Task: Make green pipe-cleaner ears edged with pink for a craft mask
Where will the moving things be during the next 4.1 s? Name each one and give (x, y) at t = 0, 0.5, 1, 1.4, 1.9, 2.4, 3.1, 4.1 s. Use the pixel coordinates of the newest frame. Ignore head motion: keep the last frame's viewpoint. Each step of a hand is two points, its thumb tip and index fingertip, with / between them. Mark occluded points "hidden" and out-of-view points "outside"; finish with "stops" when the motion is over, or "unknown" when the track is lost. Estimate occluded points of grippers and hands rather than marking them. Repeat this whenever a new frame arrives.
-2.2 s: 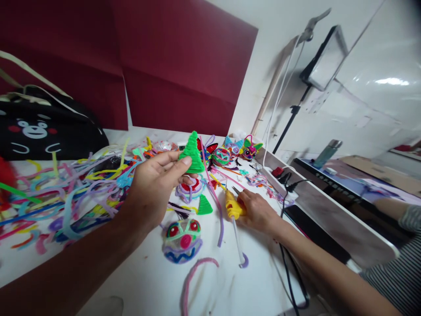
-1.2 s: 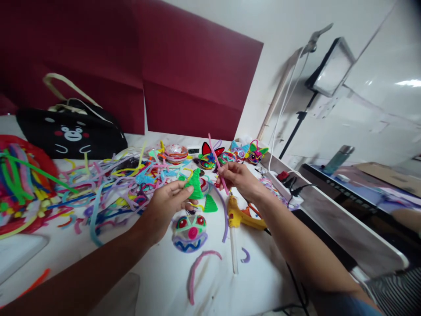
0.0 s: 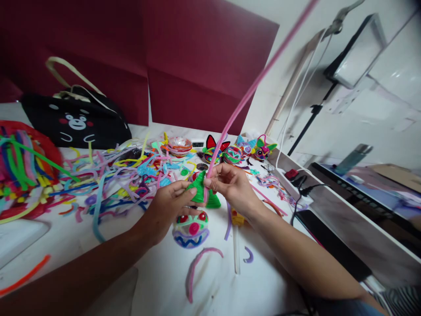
long pink pipe cleaner: (242, 104) (241, 105) (228, 107) (216, 141) (221, 140) (223, 133) stops
left hand: (200, 189)/(199, 191) (204, 195)/(199, 192) (205, 199)/(198, 193) (204, 199)/(198, 192) (205, 201)/(198, 193) stops
right hand: (200, 185)/(210, 179) (199, 186)/(208, 180) (197, 186)/(206, 181) (205, 174)/(211, 171) (202, 180)/(207, 186) (200, 182)/(205, 186) (204, 178)/(204, 184) (200, 182)/(206, 187)

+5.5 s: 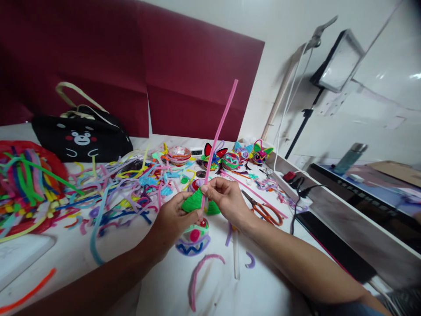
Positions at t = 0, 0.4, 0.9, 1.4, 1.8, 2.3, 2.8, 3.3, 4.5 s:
green pipe-cleaner triangle ear: (193, 201) (193, 199) (199, 194) (198, 198) (196, 197) (197, 197) (197, 198) (193, 199) (198, 179)
long pink pipe cleaner: (216, 140) (219, 145) (223, 143) (208, 136) (204, 135) (199, 136) (197, 136) (193, 127) (200, 113)
left hand: (206, 210)/(199, 201) (205, 208)/(198, 201) (202, 204)/(198, 200) (195, 197)/(196, 204) (193, 195)/(194, 201) (194, 197)/(194, 198) (195, 198)/(194, 198) (189, 178)/(191, 180) (207, 159)/(203, 160)
right hand: (199, 189)/(206, 194) (202, 184)/(207, 191) (208, 178)/(212, 187) (205, 180)/(206, 191) (203, 183)/(203, 191) (197, 190)/(202, 199) (191, 197)/(205, 202) (192, 198)/(197, 199) (200, 174)/(201, 177)

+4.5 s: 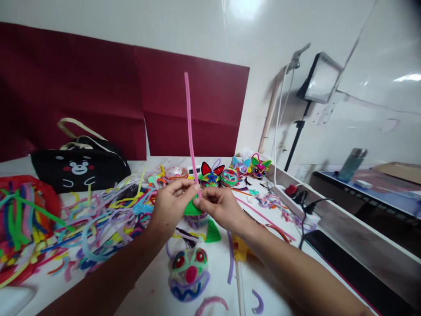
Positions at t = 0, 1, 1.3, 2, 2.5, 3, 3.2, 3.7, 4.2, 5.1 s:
green pipe-cleaner triangle ear: (192, 208) (189, 193) (192, 197) (194, 199) (195, 198) (195, 199) (196, 201) (199, 201) (200, 205) (204, 205)
long pink pipe cleaner: (191, 140) (179, 130) (184, 128) (188, 129) (183, 126) (185, 138) (185, 129) (189, 129) (201, 138) (203, 133)
left hand: (200, 185)/(197, 187) (197, 173)/(195, 174) (201, 176)/(200, 177) (204, 178)/(203, 178) (204, 179)/(201, 177) (203, 180)/(201, 179) (204, 180)/(202, 180) (207, 181)/(204, 181) (209, 185)/(208, 184) (212, 192)/(208, 185)
right hand: (194, 202)/(195, 204) (195, 201)/(196, 192) (195, 196)/(198, 200) (192, 202)/(200, 204) (193, 197)/(202, 203) (193, 199)/(199, 200) (198, 192)/(200, 195) (205, 185)/(205, 186) (206, 186)/(207, 183) (209, 184)/(211, 182)

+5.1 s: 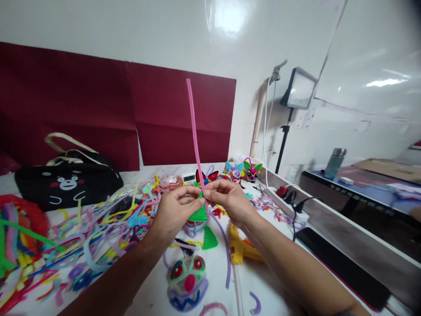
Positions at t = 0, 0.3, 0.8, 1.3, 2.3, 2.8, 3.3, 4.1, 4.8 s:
green pipe-cleaner triangle ear: (199, 213) (199, 212) (199, 216) (199, 214) (199, 215) (199, 215) (201, 214) (204, 208) (205, 202)
long pink pipe cleaner: (195, 145) (195, 144) (198, 167) (195, 159) (189, 158) (194, 162) (192, 157) (194, 190) (198, 195)
left hand: (207, 200)/(202, 194) (206, 199)/(202, 196) (206, 200)/(203, 198) (205, 200)/(199, 198) (205, 204)/(199, 202) (205, 203)/(199, 201) (192, 187)/(200, 181) (199, 195)/(204, 191) (198, 197)/(205, 191)

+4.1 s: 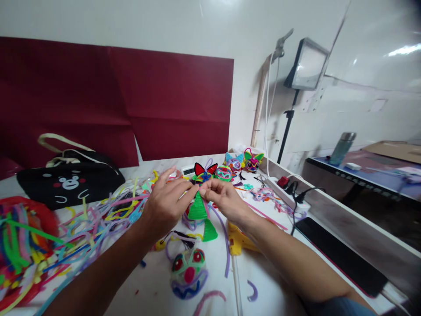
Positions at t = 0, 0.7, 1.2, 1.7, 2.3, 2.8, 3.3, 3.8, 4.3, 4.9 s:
green pipe-cleaner triangle ear: (198, 208) (200, 202) (200, 200) (200, 199) (202, 199) (199, 198) (199, 200) (199, 200) (187, 193) (173, 191)
long pink pipe cleaner: (187, 190) (192, 194) (192, 197) (180, 218) (182, 224) (179, 227) (178, 228) (179, 228) (169, 226) (159, 230)
left hand: (193, 195)/(198, 190) (193, 197)/(200, 190) (193, 199)/(202, 191) (197, 201)/(197, 197) (196, 205)/(200, 213) (195, 204)/(197, 212) (194, 204)/(196, 214) (194, 205)/(196, 215) (183, 199)/(185, 208) (172, 196)/(173, 204)
right hand: (197, 192)/(204, 194) (202, 185)/(204, 189) (203, 184)/(205, 188) (205, 182)/(207, 186) (205, 184)/(206, 188) (204, 183)/(205, 187) (196, 195)/(203, 197) (197, 195)/(203, 197) (214, 173)/(214, 178) (233, 214)/(236, 218)

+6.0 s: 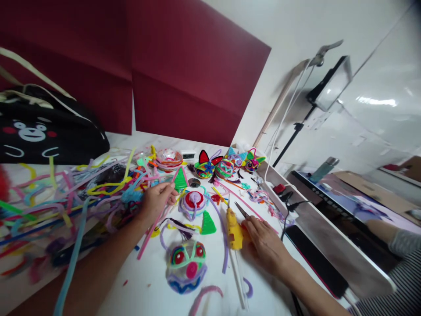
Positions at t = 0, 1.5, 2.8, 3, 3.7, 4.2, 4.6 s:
green pipe-cleaner triangle ear: (180, 180) (202, 151) (204, 153) (205, 152) (204, 155) (204, 156) (205, 152)
long pink pipe cleaner: (159, 216) (193, 149) stops
yellow hot glue gun: (235, 232) (247, 185) (240, 189) (237, 191) (242, 189) (241, 190) (237, 193)
left hand: (177, 184)/(176, 192) (189, 153)/(191, 168) (191, 156)/(192, 165) stops
right hand: (254, 244)/(241, 229) (239, 208)/(238, 186) (236, 210)/(229, 200) (234, 214)/(228, 198) (237, 207)/(232, 195) (238, 209)/(234, 196) (236, 213)/(231, 194)

